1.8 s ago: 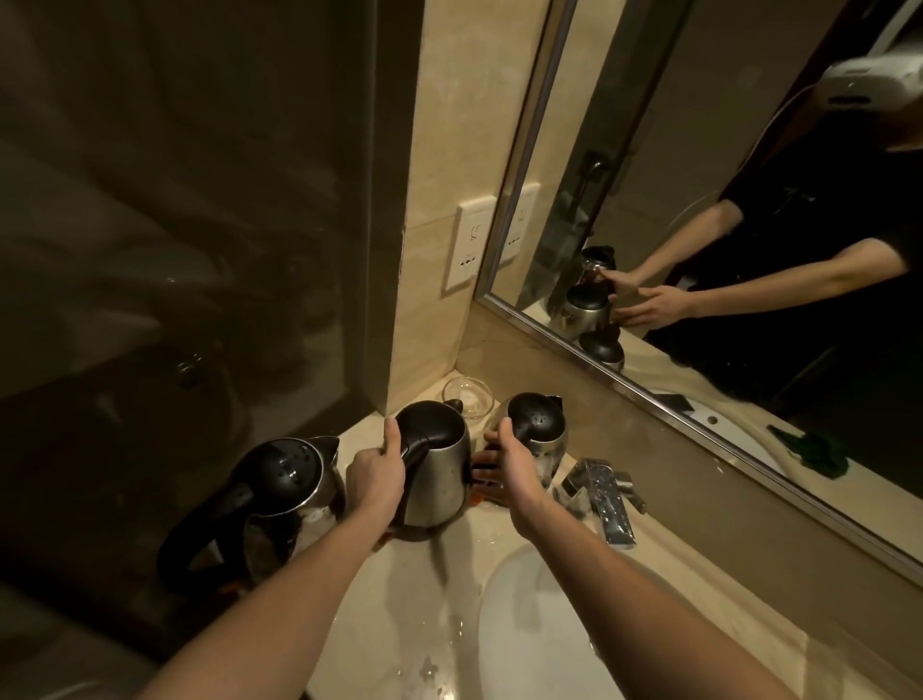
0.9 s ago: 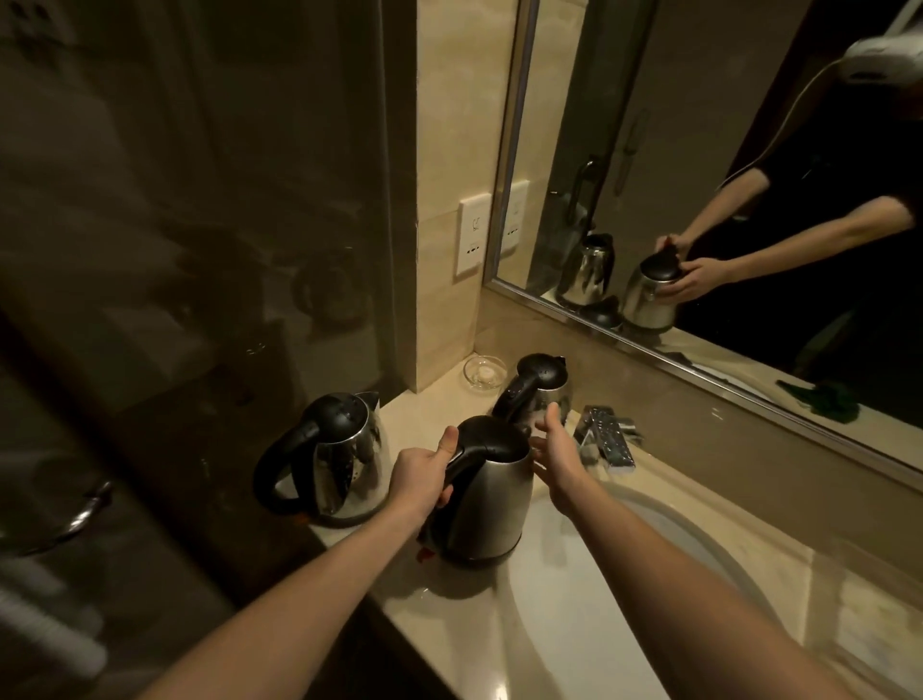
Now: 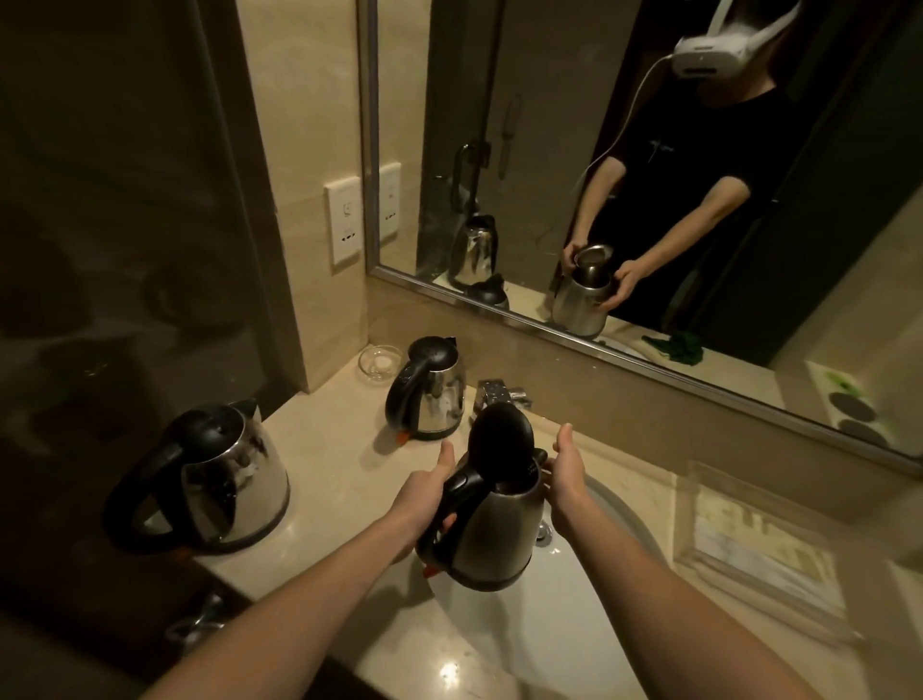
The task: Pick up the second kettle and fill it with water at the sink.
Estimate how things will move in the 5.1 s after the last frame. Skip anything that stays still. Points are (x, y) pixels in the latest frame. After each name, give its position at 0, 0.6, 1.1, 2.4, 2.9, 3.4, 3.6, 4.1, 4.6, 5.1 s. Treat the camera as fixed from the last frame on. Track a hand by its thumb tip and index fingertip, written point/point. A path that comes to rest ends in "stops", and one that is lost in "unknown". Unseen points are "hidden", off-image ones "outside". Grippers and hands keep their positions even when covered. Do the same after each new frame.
brushed steel kettle with black lid and handle: (490, 517) (503, 511) (506, 502) (497, 481) stops
left hand: (448, 439)/(455, 500) (462, 434)/(471, 484) (459, 439)/(471, 474) (450, 420)/(457, 451) (450, 417)/(461, 448) (449, 416)/(459, 450) (448, 417)/(460, 448) (451, 416)/(462, 450) (453, 415)/(460, 449) (453, 415)/(465, 454)
right hand: (564, 424)/(552, 444) (559, 426)/(549, 440) (544, 419)/(527, 431) (537, 392)/(519, 402) (537, 393)/(521, 404) (542, 400)/(524, 417) stops

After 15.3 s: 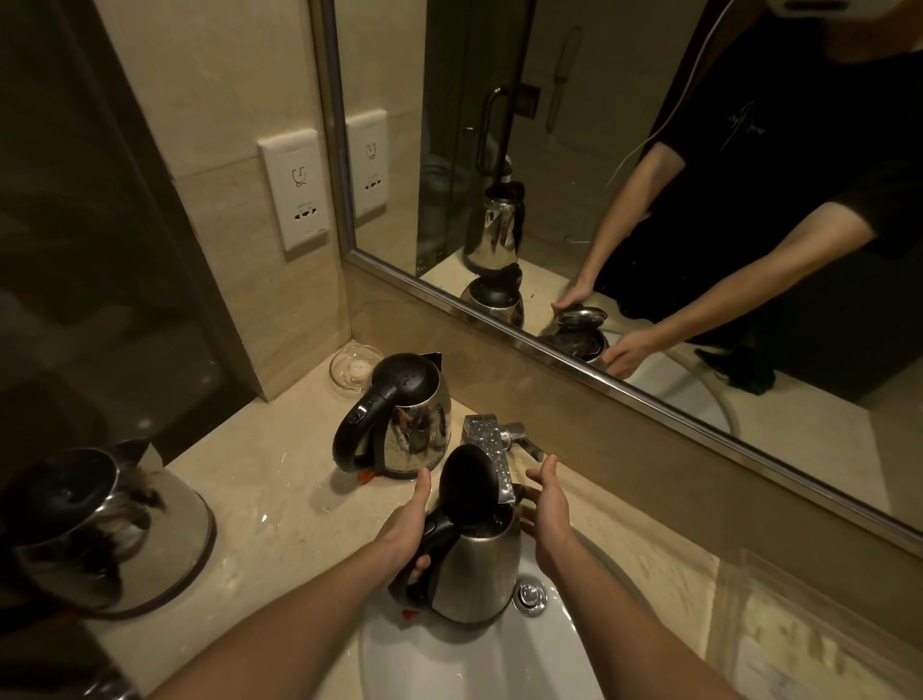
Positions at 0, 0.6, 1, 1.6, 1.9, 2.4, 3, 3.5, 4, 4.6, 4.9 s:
left hand: (429, 468)/(445, 519) (427, 467)/(448, 525) (428, 467)/(443, 515) (429, 465)/(448, 536) (430, 466)/(447, 529) (431, 468)/(450, 535) (428, 469)/(443, 518) (430, 469)/(448, 535) stops

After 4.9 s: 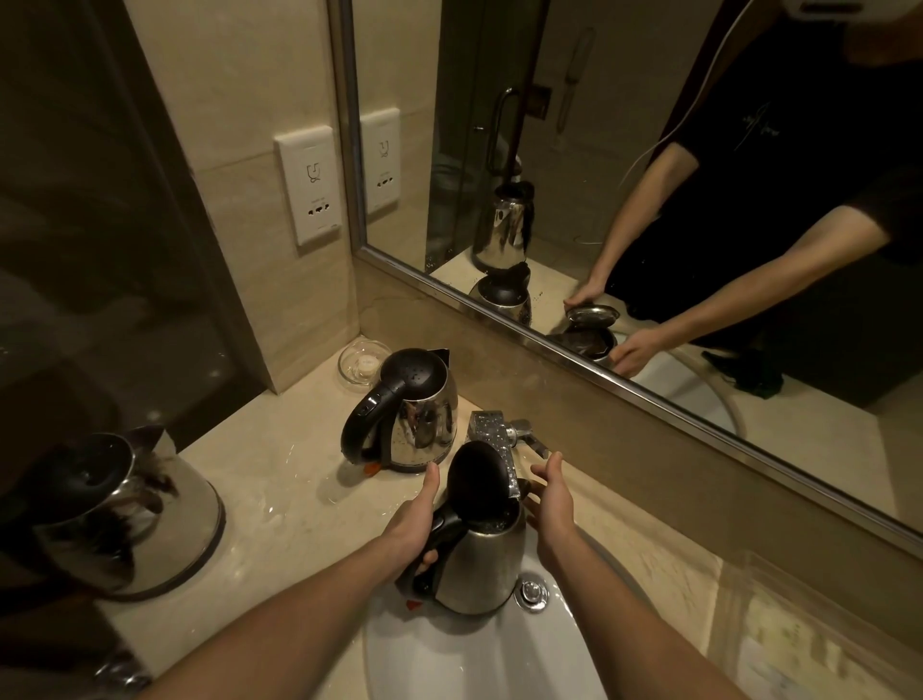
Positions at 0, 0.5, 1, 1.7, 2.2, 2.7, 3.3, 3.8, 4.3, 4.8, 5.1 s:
left hand: (437, 463)/(455, 532) (436, 466)/(446, 524) (438, 462)/(455, 525) (434, 458)/(456, 508) (434, 458)/(452, 506) (434, 455)/(448, 514) (433, 452)/(456, 512) (435, 455)/(454, 499) (437, 453)/(457, 494) (434, 453)/(454, 502) (433, 456)/(448, 485)

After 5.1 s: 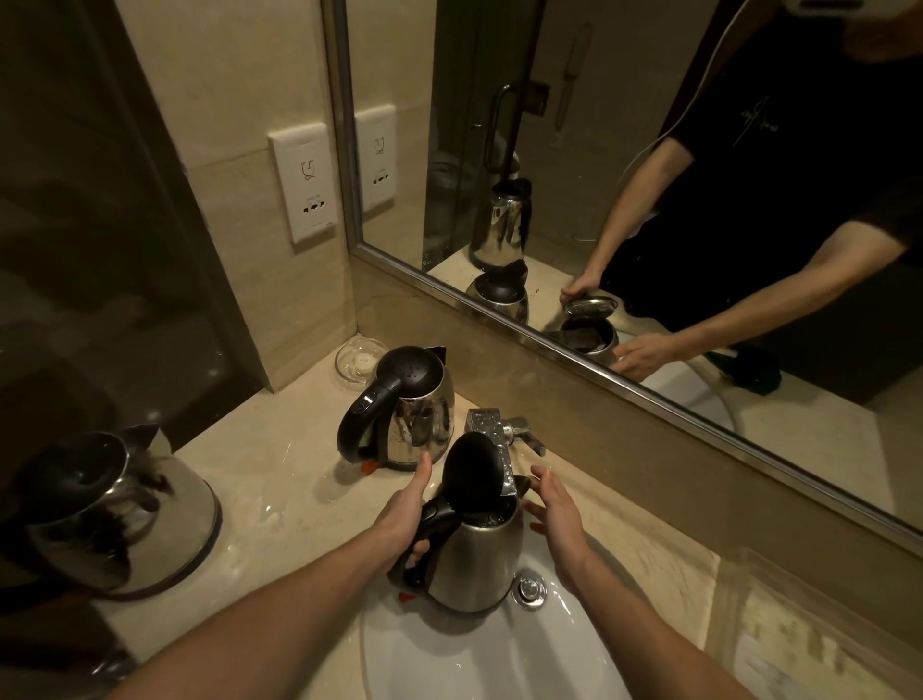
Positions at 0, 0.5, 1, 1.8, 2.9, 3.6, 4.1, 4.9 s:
brushed steel kettle with black lid and handle: (469, 543) (470, 544) (470, 542) (472, 541) (476, 540) (472, 583) (467, 601) (292, 558)
left hand: (429, 454)/(445, 483) (428, 452)/(450, 503) (430, 452)/(451, 494) (430, 453)/(452, 507) (439, 451)/(456, 498) (428, 489)/(447, 531) (409, 509)/(418, 553) (190, 515)/(234, 544)
right hand: (547, 470)/(528, 466) (546, 470)/(528, 466) (547, 469)/(528, 466) (549, 465)/(533, 463) (552, 458)/(532, 451) (502, 508)/(529, 478) (519, 549)/(530, 506) (348, 437)/(323, 449)

